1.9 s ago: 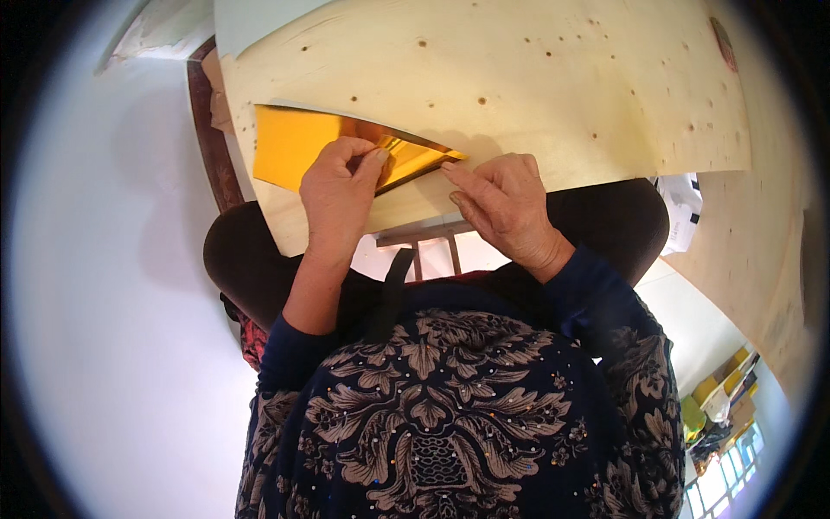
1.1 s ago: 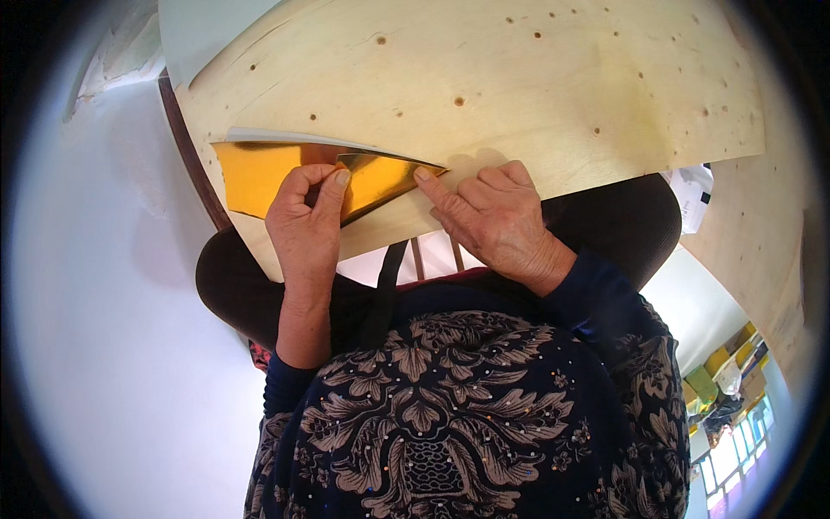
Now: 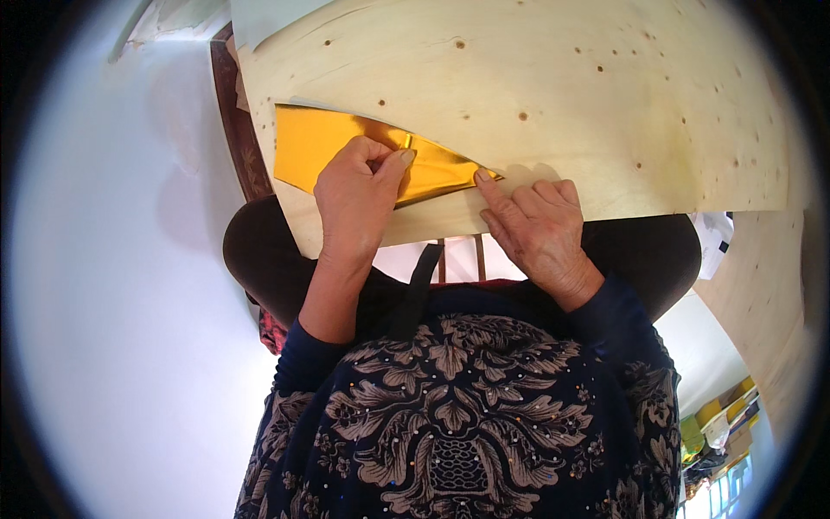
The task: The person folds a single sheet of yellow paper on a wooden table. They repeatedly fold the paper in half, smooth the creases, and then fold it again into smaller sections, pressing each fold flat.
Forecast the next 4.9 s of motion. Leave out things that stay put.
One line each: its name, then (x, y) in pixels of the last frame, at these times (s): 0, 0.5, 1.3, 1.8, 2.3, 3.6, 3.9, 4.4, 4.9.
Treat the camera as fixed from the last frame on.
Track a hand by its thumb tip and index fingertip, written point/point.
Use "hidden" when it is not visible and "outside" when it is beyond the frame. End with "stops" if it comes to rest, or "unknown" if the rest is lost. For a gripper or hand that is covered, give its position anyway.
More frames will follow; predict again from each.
left hand: (403, 157)/(388, 165) (408, 151)/(390, 160) (414, 147)/(390, 155) (409, 148)/(388, 159) (408, 146)/(386, 155) (427, 147)/(397, 124) (460, 225)/(426, 171) (420, 243)/(379, 192) (456, 235)/(425, 179)
right hand: (495, 217)/(480, 174) (498, 213)/(483, 174) (498, 211)/(482, 171) (495, 213)/(481, 174) (504, 208)/(488, 170) (433, 154)/(423, 117) (437, 149)/(423, 114) (435, 147)/(424, 113) (413, 130)/(409, 92)

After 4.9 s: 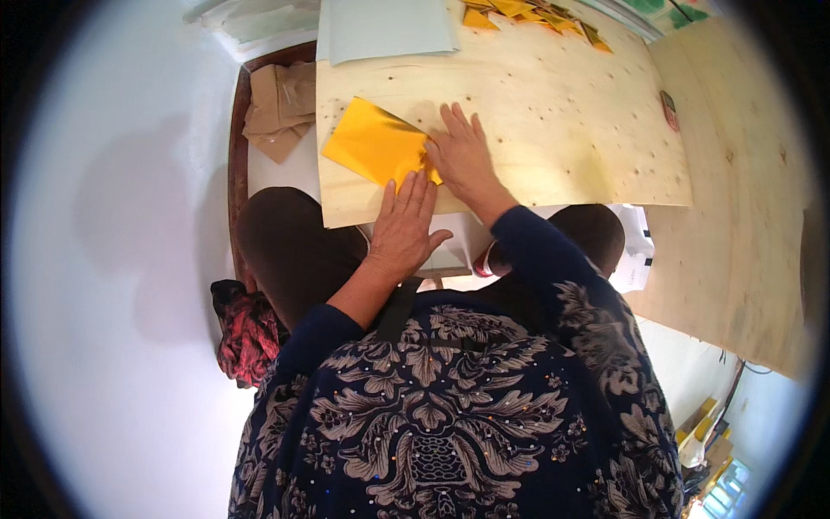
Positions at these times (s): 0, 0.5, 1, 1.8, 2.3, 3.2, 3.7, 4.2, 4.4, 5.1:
shiny yellow-gold paper sheet: (392, 151) (394, 154) (395, 150) (399, 148) (397, 148) (396, 149) (392, 148) (395, 168) (395, 176) (437, 196)
left hand: (445, 232)/(430, 183) (439, 234)/(431, 188) (441, 228)/(431, 184) (435, 226)/(432, 183) (420, 225)/(420, 181) (433, 175)/(440, 145) (432, 176)/(441, 146) (434, 212)/(439, 167) (409, 216)/(395, 186) (404, 220)/(403, 215)
right hand: (427, 148)/(429, 124) (456, 137)/(474, 109) (431, 117)/(451, 92) (494, 151)/(512, 121) unknown

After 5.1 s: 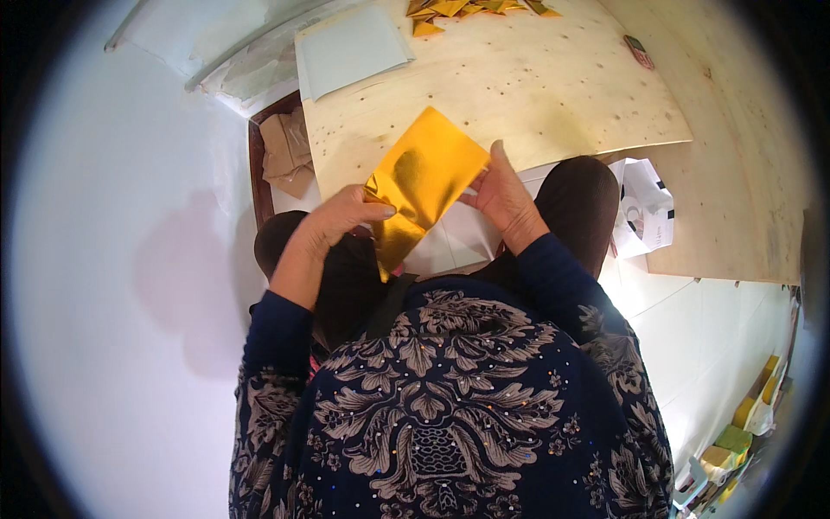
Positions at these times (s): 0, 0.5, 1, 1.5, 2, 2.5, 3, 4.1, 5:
shiny yellow-gold paper sheet: (418, 184) (394, 181) (387, 167) (403, 165) (400, 162) (399, 161) (403, 170) (389, 164) (389, 167)
left hand: (391, 210)/(394, 208) (363, 174)/(360, 163) (380, 134)/(377, 138) (388, 134)/(377, 140) (416, 144)/(417, 136) (426, 157)/(433, 135) (432, 220)/(443, 184) (417, 159)/(413, 165) (402, 165)/(398, 169)
right hand: (494, 139)/(460, 149) (407, 149)/(409, 139) (405, 138)/(417, 138) (438, 141)/(451, 139) (444, 142)/(462, 127) (466, 157)/(451, 146) (468, 176)/(451, 159) (454, 171)/(454, 156) (466, 177)/(449, 151)

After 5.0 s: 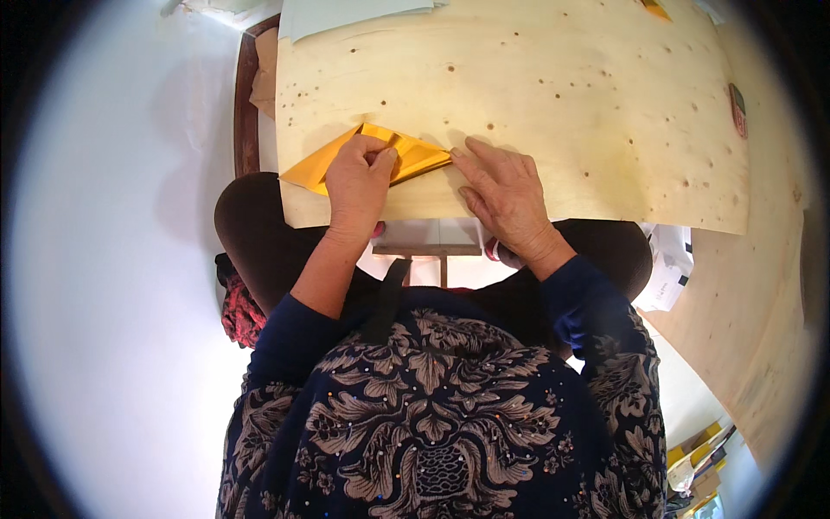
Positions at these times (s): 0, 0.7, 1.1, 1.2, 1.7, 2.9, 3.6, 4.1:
right hand: (468, 193)/(455, 158) (464, 201)/(449, 164) (460, 199)/(449, 162) (460, 198)/(449, 162) (461, 200)/(450, 161) (459, 198)/(451, 164) (476, 194)/(468, 159) (419, 177)/(402, 143)

